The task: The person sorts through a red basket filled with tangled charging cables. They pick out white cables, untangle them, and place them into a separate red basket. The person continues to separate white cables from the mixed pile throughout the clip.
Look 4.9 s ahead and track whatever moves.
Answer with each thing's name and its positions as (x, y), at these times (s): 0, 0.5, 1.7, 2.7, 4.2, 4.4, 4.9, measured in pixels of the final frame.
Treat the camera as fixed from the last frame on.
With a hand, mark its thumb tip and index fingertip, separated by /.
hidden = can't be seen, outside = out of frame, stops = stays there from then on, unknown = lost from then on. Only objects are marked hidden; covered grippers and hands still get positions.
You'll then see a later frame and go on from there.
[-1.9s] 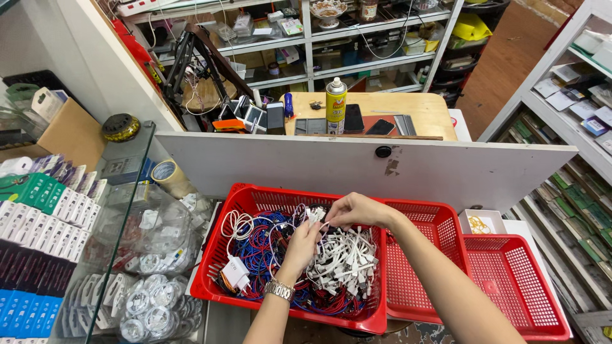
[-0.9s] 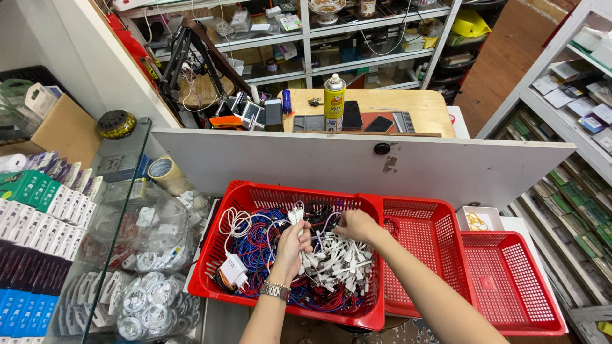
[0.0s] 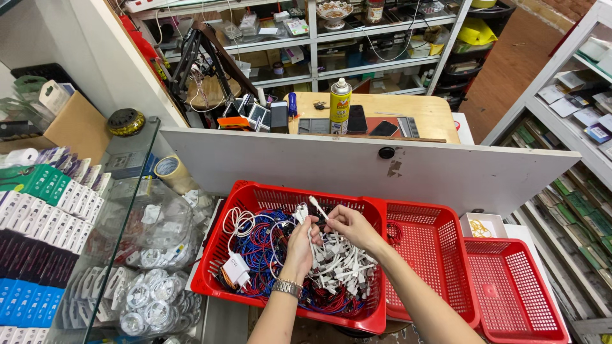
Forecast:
bundle of short white cables: (305, 226) (304, 223) (317, 235) (423, 231) (319, 238) (322, 238) (326, 248)
left hand: (307, 218)/(317, 222) (306, 216)/(314, 223) (326, 228)/(324, 238) (428, 218)/(432, 226) (318, 223)/(330, 223) (322, 224)/(331, 220) (321, 232)/(334, 230)
right hand: (327, 220)/(328, 223) (315, 234)/(316, 241) (308, 216)/(320, 220) (425, 207)/(418, 200) (335, 244)/(339, 244) (336, 245)/(340, 248) (349, 226)/(344, 235)

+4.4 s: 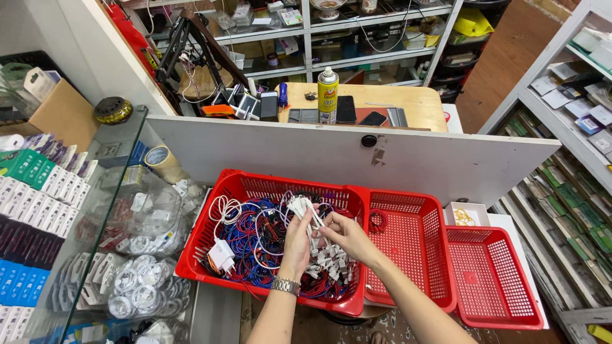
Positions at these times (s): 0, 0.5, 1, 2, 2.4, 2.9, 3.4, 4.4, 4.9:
bundle of short white cables: (307, 223) (312, 233) (313, 232) (307, 235) (310, 232) (292, 241) (294, 233) (334, 237) (323, 239)
left hand: (307, 209)/(317, 205) (308, 218)/(320, 216) (310, 218)/(324, 223) (296, 222)/(316, 228) (307, 218)/(317, 224) (286, 223)/(296, 229) (291, 219)/(300, 225) (338, 227)/(344, 237) (323, 220)/(331, 229)
right hand: (320, 229)/(324, 232) (332, 211)/(328, 219) (318, 233)/(323, 241) (319, 234)/(310, 214) (318, 250)/(312, 227) (339, 226)/(340, 226) (325, 211)/(327, 214) (342, 233)/(343, 219) (326, 228)/(323, 211)

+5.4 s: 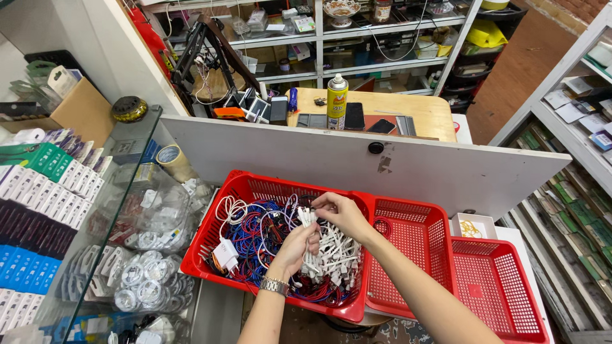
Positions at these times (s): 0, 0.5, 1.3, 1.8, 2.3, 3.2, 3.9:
bundle of short white cables: (309, 235) (294, 232) (324, 235) (300, 229) (288, 233) (310, 235) (315, 242)
left hand: (312, 223)/(316, 232) (292, 217)/(301, 220) (320, 220)/(331, 224) (292, 207)/(304, 209) (281, 212)/(291, 220) (302, 221)/(318, 226) (323, 232)/(328, 234)
right hand: (321, 214)/(320, 208) (318, 212)/(315, 219) (326, 229)/(323, 221) (310, 225)/(313, 214) (345, 221)/(349, 219) (316, 234)/(318, 239) (310, 225)/(318, 220)

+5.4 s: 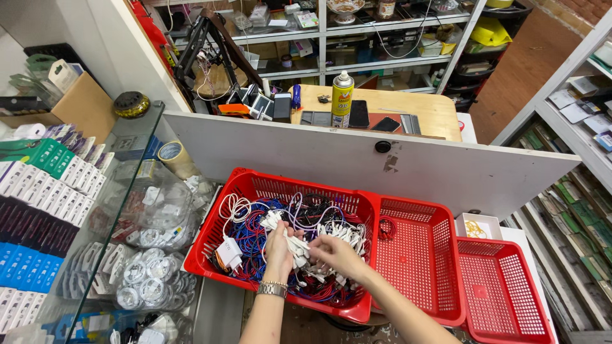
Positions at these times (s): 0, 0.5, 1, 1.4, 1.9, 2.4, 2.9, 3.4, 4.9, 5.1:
bundle of short white cables: (287, 238) (295, 240) (312, 238) (295, 237) (288, 243) (308, 237) (301, 241) (289, 243) (370, 249) (403, 247)
left hand: (281, 221)/(289, 226) (291, 220)/(299, 227) (310, 216)/(316, 224) (291, 221)/(298, 224) (286, 227)/(293, 232) (290, 211)/(313, 220) (297, 223)/(305, 229) (287, 225)/(294, 230) (375, 229)/(380, 239) (409, 232)/(415, 240)
right hand: (310, 250)/(310, 252) (336, 214)/(335, 209) (315, 240)/(316, 230) (340, 220)/(341, 219) (330, 226)/(326, 223) (314, 233)/(309, 225) (327, 227)/(325, 225) (337, 228)/(340, 229) (358, 220)/(357, 214) (391, 215)/(398, 223)

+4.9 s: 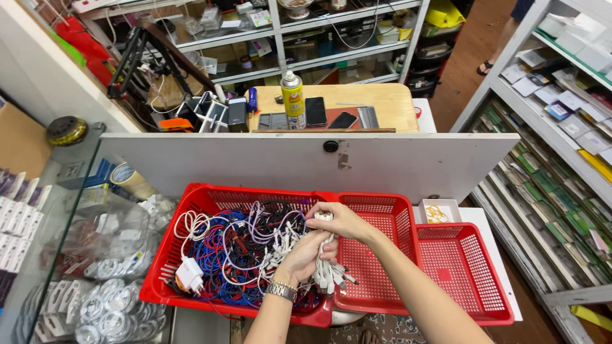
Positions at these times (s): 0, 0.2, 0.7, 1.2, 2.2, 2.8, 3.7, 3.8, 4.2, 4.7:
bundle of short white cables: (324, 250) (357, 243) (384, 223) (399, 221) (332, 240) outside outside outside outside outside
yellow rubber band: hidden hidden hidden hidden (346, 218) (207, 323) hidden hidden hidden hidden
left hand: (329, 229)/(334, 238) (361, 227)/(367, 235) (386, 207)/(391, 214) (400, 206)/(405, 213) (335, 222)/(337, 232) (213, 343)/outside outside outside outside outside
right hand: (308, 223)/(309, 216) (342, 213)/(352, 220) (437, 200)/(440, 201) (431, 213)/(435, 211) (365, 195)/(364, 202) (202, 324)/(191, 311) outside outside outside outside

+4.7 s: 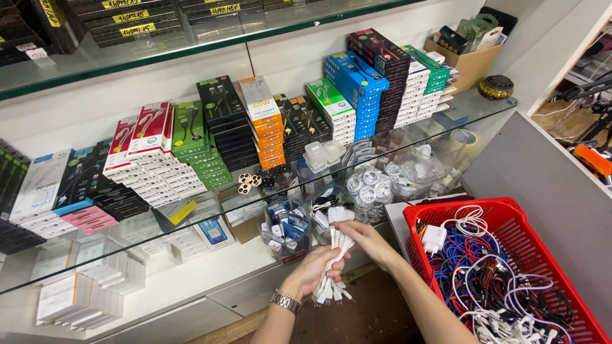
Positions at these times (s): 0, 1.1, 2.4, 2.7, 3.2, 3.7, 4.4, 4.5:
bundle of short white cables: (335, 260) (320, 251) (336, 250) (339, 243) (343, 248) (335, 258) (355, 242) (369, 248)
yellow rubber band: hidden (344, 241) (353, 241) (361, 232) (349, 248) hidden hidden hidden
left hand: (339, 249)/(347, 258) (326, 238)/(331, 243) (339, 228)/(348, 233) (340, 228)/(348, 231) (348, 250)/(346, 249) (346, 258)/(348, 259) (364, 249)/(366, 249) (376, 261)/(377, 252)
right hand: (343, 228)/(336, 225) (371, 234)/(373, 255) (365, 241)/(375, 259) (385, 234)/(372, 225) (353, 232)/(343, 224) (334, 242)/(335, 229) (354, 232)/(348, 237) (369, 232)/(358, 238)

